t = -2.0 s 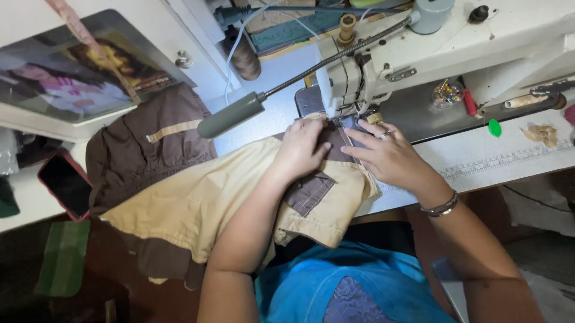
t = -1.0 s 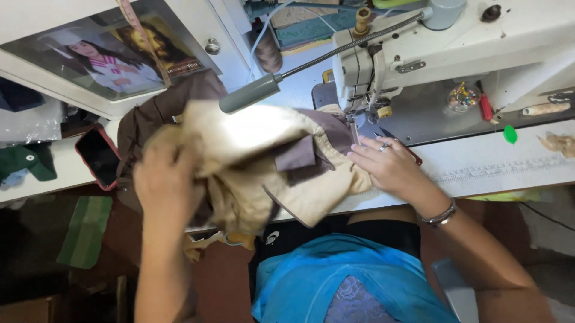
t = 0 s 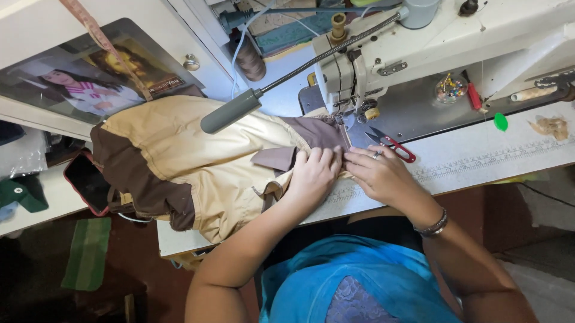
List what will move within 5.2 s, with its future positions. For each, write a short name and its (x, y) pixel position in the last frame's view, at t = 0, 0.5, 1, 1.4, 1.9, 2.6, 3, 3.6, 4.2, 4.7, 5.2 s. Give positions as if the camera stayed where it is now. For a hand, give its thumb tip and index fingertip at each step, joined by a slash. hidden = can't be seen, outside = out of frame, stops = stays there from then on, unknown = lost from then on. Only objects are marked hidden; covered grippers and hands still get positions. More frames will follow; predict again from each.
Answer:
tan and brown shorts: (220, 161) (218, 159) (213, 153) stops
left hand: (334, 164)/(338, 152) (337, 153)/(339, 143) (331, 155)/(342, 136) (332, 155)/(341, 134) (333, 152)/(341, 135) (334, 153)/(340, 137) (335, 149)/(340, 136) (334, 147)/(339, 138) (333, 144)/(336, 135) (327, 135)/(332, 126) (323, 134)/(323, 132)
right hand: (350, 173)/(344, 166) (354, 168)/(348, 161) (353, 163)/(347, 157) (353, 160)/(348, 155) (351, 159)/(350, 156) (350, 161)/(349, 156) (351, 160)/(349, 155) (352, 153)/(347, 152) (348, 150)/(346, 151) (344, 140)/(340, 140) (349, 137)/(343, 137)

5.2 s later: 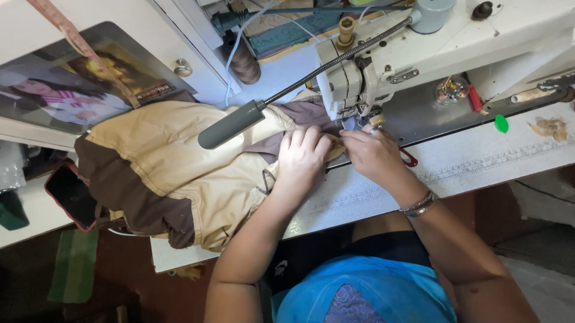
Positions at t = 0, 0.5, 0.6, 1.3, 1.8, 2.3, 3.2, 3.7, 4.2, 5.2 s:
left hand: (324, 143)/(324, 141) (337, 157)/(337, 154) (336, 160)/(339, 153) (331, 163)/(339, 144) (333, 160)/(340, 142) (329, 151)/(335, 134) (331, 150)/(335, 137) (329, 146)/(334, 134) (327, 168)/(331, 135) (279, 155)/(280, 153)
right hand: (351, 145)/(344, 144) (354, 149)/(347, 153) (356, 155)/(351, 158) (355, 156)/(349, 159) (357, 154)/(348, 154) (353, 145)/(344, 143) (355, 145)/(346, 140) (354, 144)/(345, 137) (354, 145)/(346, 137) (344, 157)/(340, 153)

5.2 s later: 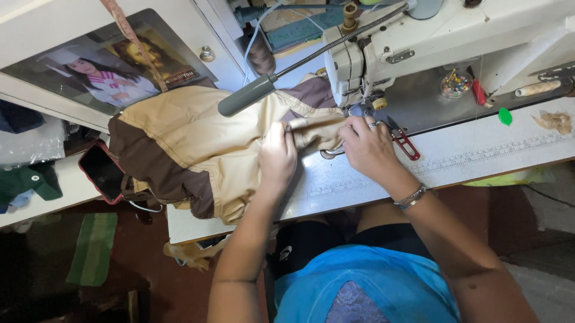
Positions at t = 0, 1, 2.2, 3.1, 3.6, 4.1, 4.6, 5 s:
left hand: (288, 133)/(289, 131) (327, 116)/(327, 117) (345, 146)/(343, 130) (340, 139)/(340, 119) (337, 130)/(336, 110) (328, 137)/(323, 132) (334, 130)/(328, 130) (332, 131)/(330, 115)
right hand: (348, 140)/(344, 135) (339, 126)/(342, 132) (356, 150)/(353, 150) (354, 142)/(349, 142) (355, 131)/(349, 129) (356, 133)/(352, 127) (348, 127)/(347, 127) (347, 124)/(347, 122)

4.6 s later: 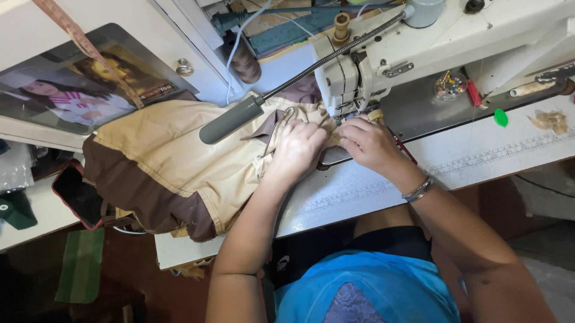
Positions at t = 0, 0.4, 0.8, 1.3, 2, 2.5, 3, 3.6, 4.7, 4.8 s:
tan and brown shorts: (213, 158) (213, 157) (213, 158) (212, 157) (211, 156) (211, 156) (212, 154) (212, 157) (191, 154) (191, 154)
left hand: (326, 142)/(320, 142) (324, 143)/(321, 128) (324, 140)/(324, 141) (332, 171)/(334, 146) (333, 171)/(336, 146) (335, 169)/(337, 138) (343, 161)/(335, 128) (317, 174)/(316, 157) (263, 119)/(255, 114) (257, 106)/(250, 99)
right hand: (341, 137)/(339, 137) (339, 135)/(340, 133) (347, 138)/(343, 142) (357, 152)/(351, 150) (358, 151)/(348, 145) (360, 148)/(348, 140) (358, 142)/(347, 130) (358, 147)/(352, 138) (334, 134)/(328, 132) (331, 137)/(325, 135)

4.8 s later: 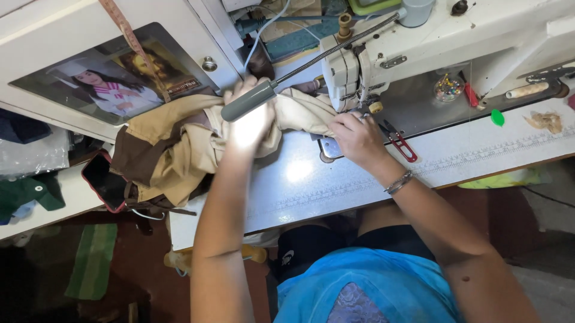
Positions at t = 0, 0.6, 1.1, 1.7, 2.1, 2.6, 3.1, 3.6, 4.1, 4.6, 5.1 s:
tan and brown shorts: (211, 137) (228, 140) (230, 143) (228, 141) (228, 139) (226, 137) (226, 138) (226, 138) (225, 139) (219, 136) (225, 139)
left hand: (271, 98)/(265, 91) (333, 121)/(331, 117) (344, 165)/(340, 138) (345, 159)/(342, 126) (344, 157)/(340, 127) (345, 151)/(338, 124) (341, 143)/(336, 119) (340, 141)/(334, 111) (310, 150)/(306, 135) (293, 116)/(296, 114) (303, 144)/(305, 114)
right hand: (336, 129)/(330, 127) (339, 131)/(340, 129) (354, 144)/(351, 147) (354, 141)/(353, 142) (354, 139)/(353, 140) (355, 137)/(353, 138) (355, 134)/(351, 133) (355, 132)/(350, 128) (342, 136)/(340, 132) (338, 132)/(334, 125) (347, 138)/(336, 138)

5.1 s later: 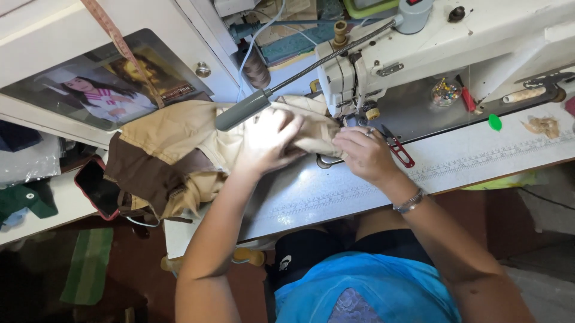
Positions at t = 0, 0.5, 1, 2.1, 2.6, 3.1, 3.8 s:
left hand: (300, 151)/(301, 122) (301, 142)/(301, 117) (336, 146)/(332, 141) (320, 126)/(323, 116) (325, 130)/(323, 135) (323, 159)/(335, 142) (326, 159)/(337, 138)
right hand: (344, 146)/(333, 145) (339, 157)/(336, 156) (343, 164)/(338, 159) (348, 126)/(343, 124) (351, 135)/(351, 138) (353, 151)/(348, 142) (356, 142)/(347, 137)

